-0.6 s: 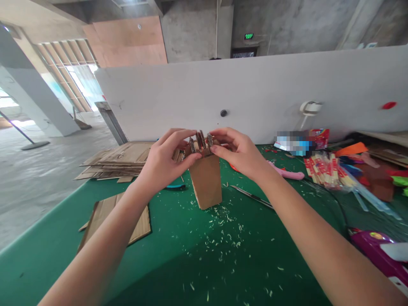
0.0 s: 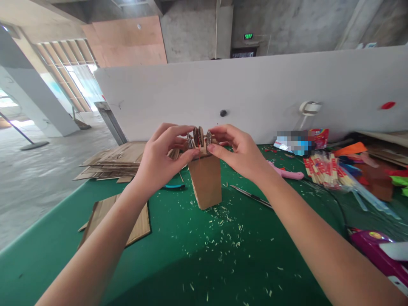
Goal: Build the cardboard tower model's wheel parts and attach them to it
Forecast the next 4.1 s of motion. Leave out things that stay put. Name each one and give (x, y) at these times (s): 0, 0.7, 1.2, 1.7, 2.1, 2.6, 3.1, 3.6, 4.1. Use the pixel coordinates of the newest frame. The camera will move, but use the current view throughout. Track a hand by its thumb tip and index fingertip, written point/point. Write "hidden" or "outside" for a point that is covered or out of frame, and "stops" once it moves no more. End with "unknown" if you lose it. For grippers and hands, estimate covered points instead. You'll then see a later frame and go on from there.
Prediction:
cardboard wheel and axle assembly: (199, 139) (189, 112) (201, 135) (196, 153) (197, 144) (203, 162) (207, 178) (205, 185) (196, 153)
short red string: hidden (198, 161) (210, 172) (215, 176) (213, 158) (210, 136) (223, 132) (251, 129) hidden
right hand: (208, 146)/(207, 134) (226, 120)/(204, 105) (220, 133)/(208, 128) (212, 147)/(201, 131) (209, 150)/(205, 127) (221, 135)/(214, 136) (232, 126)/(230, 129) (263, 126)/(260, 125) (224, 150)/(211, 127)

